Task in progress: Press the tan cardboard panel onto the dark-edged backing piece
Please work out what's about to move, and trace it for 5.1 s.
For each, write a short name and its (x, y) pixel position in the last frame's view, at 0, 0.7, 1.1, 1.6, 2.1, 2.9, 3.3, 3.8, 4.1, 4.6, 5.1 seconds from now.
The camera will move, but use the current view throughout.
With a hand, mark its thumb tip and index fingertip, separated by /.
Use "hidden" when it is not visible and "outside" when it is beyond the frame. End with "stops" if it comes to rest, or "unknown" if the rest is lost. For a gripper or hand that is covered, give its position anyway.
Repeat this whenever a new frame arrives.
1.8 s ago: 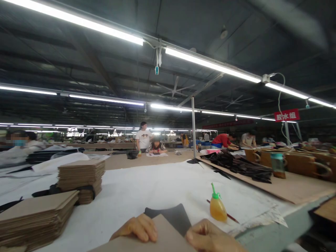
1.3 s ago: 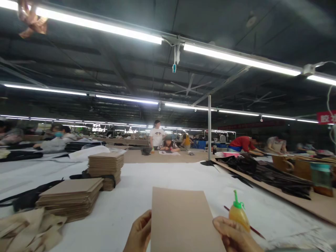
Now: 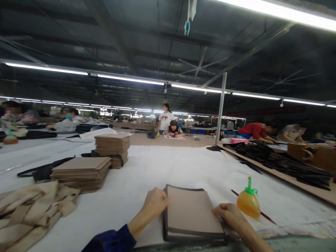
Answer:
left hand: (168, 199)/(164, 206) (168, 201)/(167, 209) (168, 200)/(164, 209) (168, 200)/(165, 209) (167, 203)/(164, 210) (167, 204)/(167, 202) (167, 203)/(166, 203) (168, 204)/(169, 201) (168, 214)/(190, 212) (169, 216)/(193, 219) (179, 212)/(190, 219)

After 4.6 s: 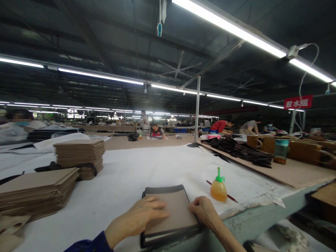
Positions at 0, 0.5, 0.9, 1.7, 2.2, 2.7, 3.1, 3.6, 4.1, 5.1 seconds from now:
yellow glue bottle with green nozzle: (218, 189) (218, 189) (218, 189) (215, 186) (206, 172) (174, 200) (160, 206) (158, 209) (160, 206) (198, 201)
left hand: (146, 220)/(170, 216) (156, 213)/(167, 218) (155, 217)/(167, 220) (152, 221)/(166, 223) (155, 222)/(165, 219) (156, 221)/(161, 220) (154, 220)/(158, 218) (150, 218)/(153, 220) (151, 219)/(154, 220) (157, 223)/(165, 220)
right hand: (191, 206)/(191, 210) (190, 205)/(190, 211) (190, 205)/(194, 202) (214, 190)/(220, 187) (209, 174)/(203, 173) (173, 198)/(174, 181) (158, 212)/(156, 192) (158, 213)/(152, 204) (160, 211)/(155, 202) (202, 203)/(192, 193)

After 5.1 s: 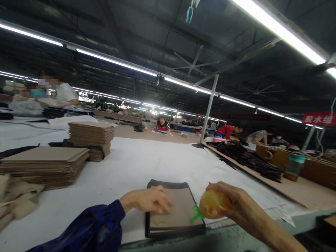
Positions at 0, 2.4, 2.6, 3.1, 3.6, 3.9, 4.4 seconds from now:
yellow glue bottle with green nozzle: (212, 204) (213, 189) stops
right hand: (217, 208)/(206, 195) (189, 187)/(187, 193) (190, 186)/(189, 193) (187, 187)/(189, 191) stops

